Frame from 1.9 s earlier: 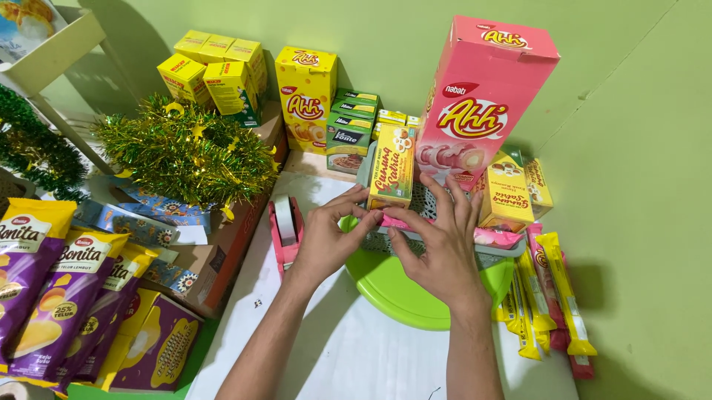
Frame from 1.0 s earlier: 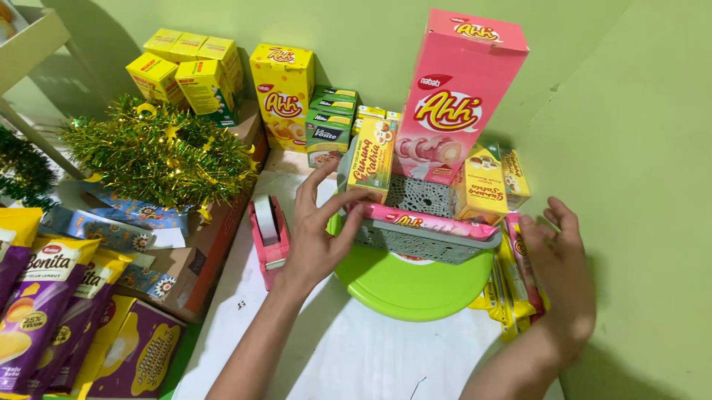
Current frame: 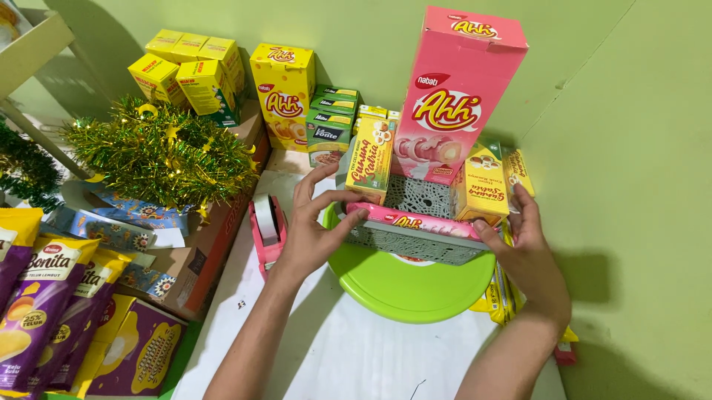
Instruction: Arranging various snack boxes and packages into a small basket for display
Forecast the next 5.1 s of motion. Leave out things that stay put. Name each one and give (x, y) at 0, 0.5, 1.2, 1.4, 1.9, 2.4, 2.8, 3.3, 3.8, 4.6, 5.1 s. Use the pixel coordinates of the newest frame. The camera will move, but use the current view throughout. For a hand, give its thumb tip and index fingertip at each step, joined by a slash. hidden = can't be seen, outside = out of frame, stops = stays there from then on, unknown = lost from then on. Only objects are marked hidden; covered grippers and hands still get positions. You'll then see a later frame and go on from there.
left hand: (364, 213)/(359, 198) (345, 203)/(348, 198) (349, 213)/(351, 206) (348, 211)/(352, 207) (349, 214)/(349, 210) (327, 197)/(333, 183) (311, 187)/(320, 176) (308, 184)/(322, 182) (305, 184)/(319, 187) (308, 188)/(315, 170) (372, 252)/(380, 208)
right hand: (464, 224)/(509, 182) (497, 244)/(497, 234) (492, 244)/(492, 237) (494, 239)/(495, 241) (495, 237)/(490, 238) (513, 223)/(516, 204) (530, 208)/(534, 197) (533, 190)/(515, 194) (512, 233)/(506, 214) (542, 198)/(534, 183) (508, 197)/(485, 176)

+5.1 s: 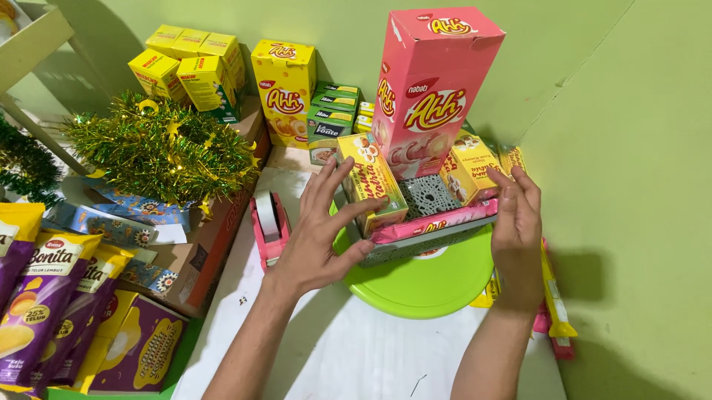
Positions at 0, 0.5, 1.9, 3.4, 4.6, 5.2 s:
left hand: (376, 246)/(383, 203) (375, 236)/(370, 187) (381, 233)/(384, 206) (368, 216)/(371, 177) stops
right hand: (510, 193)/(487, 172) (530, 192)/(489, 181) (466, 215)/(531, 170) (467, 201)/(493, 163) (472, 207)/(483, 174) (475, 204)/(483, 176)

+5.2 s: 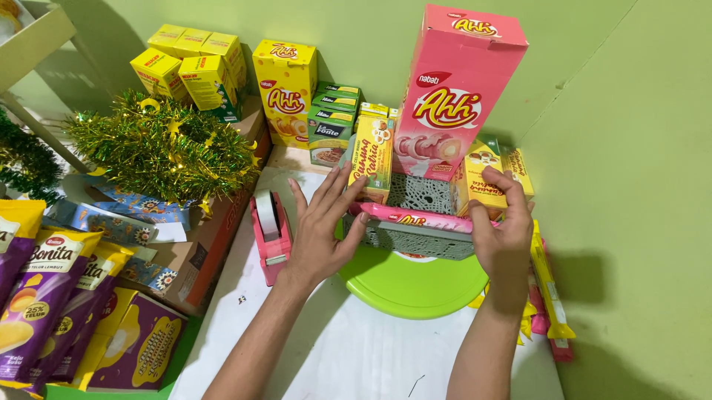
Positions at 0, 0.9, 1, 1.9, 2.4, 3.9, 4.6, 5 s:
round green turntable: (412, 271) (412, 271) (412, 271) (415, 272) (415, 270) (403, 257) (409, 262) (408, 266)
left hand: (367, 216)/(367, 179) (318, 190)/(325, 176) (321, 191)/(327, 181) (342, 224)/(332, 202) (338, 224)/(331, 203) (329, 223)/(323, 203) (332, 233)/(322, 201) (329, 235)/(324, 202)
right hand: (475, 206)/(483, 178) (534, 192)/(544, 176) (546, 193)/(539, 179) (479, 260)/(501, 234) (475, 262)/(493, 241) (495, 265)/(502, 237) (508, 219)/(508, 208) (484, 251)/(487, 229)

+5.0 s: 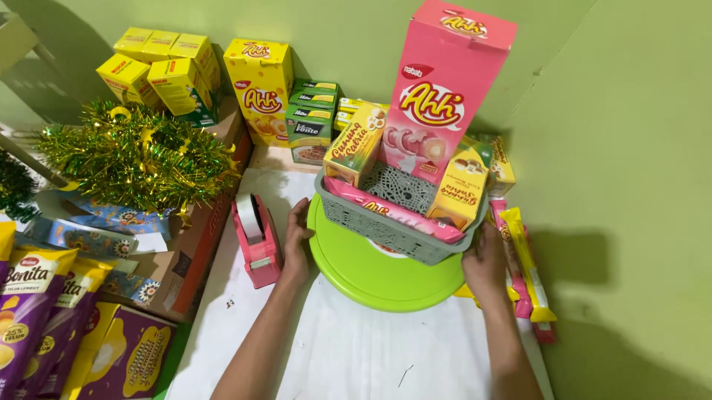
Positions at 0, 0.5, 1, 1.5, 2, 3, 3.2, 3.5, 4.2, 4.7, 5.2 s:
left hand: (311, 233)/(305, 200) (318, 222)/(309, 201) (318, 222)/(311, 202) (316, 222)/(308, 203) (317, 220)/(308, 201) (314, 223)/(308, 201) (317, 225)/(310, 202) (315, 221)/(310, 201) stops
right hand: (463, 240)/(465, 218) (463, 248)/(469, 222) (467, 251)/(474, 226) (464, 249)/(463, 244) (457, 250)/(456, 246) (468, 259)/(477, 235) (462, 261)/(468, 244) (458, 270)/(469, 236) (480, 255)/(495, 237) (465, 257)/(476, 241) (460, 259)/(468, 244)

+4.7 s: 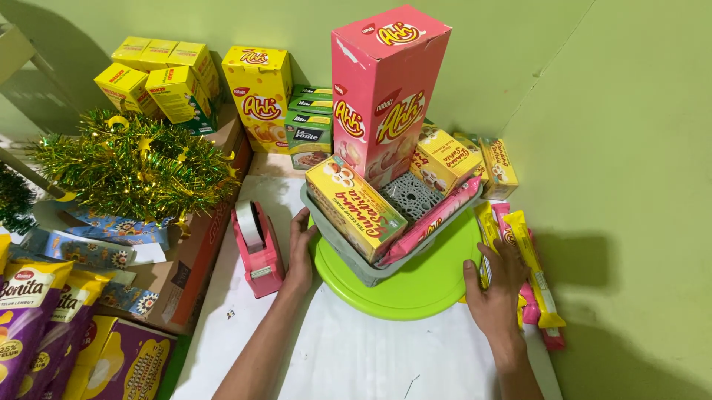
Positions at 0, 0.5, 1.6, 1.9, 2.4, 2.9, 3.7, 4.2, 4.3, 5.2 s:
left hand: (312, 229)/(309, 209) (312, 227)/(311, 210) (294, 202)/(301, 190) (295, 214)/(303, 194) (302, 223)/(305, 197) (306, 208)/(307, 193) (307, 208)/(308, 196) (305, 209)/(308, 198) (303, 209)/(307, 197) (310, 218)/(305, 195)
right hand: (470, 264)/(480, 248) (465, 267)/(472, 252) (512, 202)/(522, 189) (518, 181)/(496, 175) (507, 186)/(490, 166) (513, 195)/(497, 175) (501, 191)/(474, 179) (519, 202)/(512, 170) (517, 225)/(507, 171) (498, 233)/(482, 196)

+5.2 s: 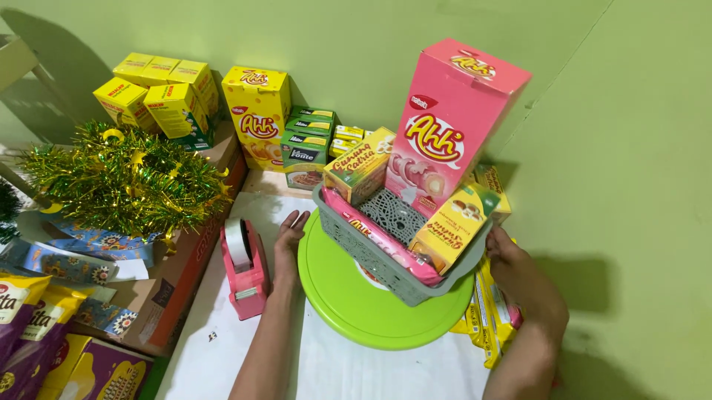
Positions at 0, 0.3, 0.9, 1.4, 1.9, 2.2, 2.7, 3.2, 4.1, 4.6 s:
gray plastic basket with snack boxes: (397, 231) (409, 229) (409, 233) (406, 236) (408, 239) (410, 245) (406, 245) (406, 244) (408, 243) (410, 228)
right hand: (492, 259)/(476, 221) (506, 248)/(483, 223) (551, 223)/(555, 201) (561, 227)/(570, 209) (540, 254)/(528, 249) (468, 292)/(457, 282) (415, 305)/(409, 287) (430, 300)/(424, 294) (463, 283)/(462, 288) (534, 239)/(535, 215)

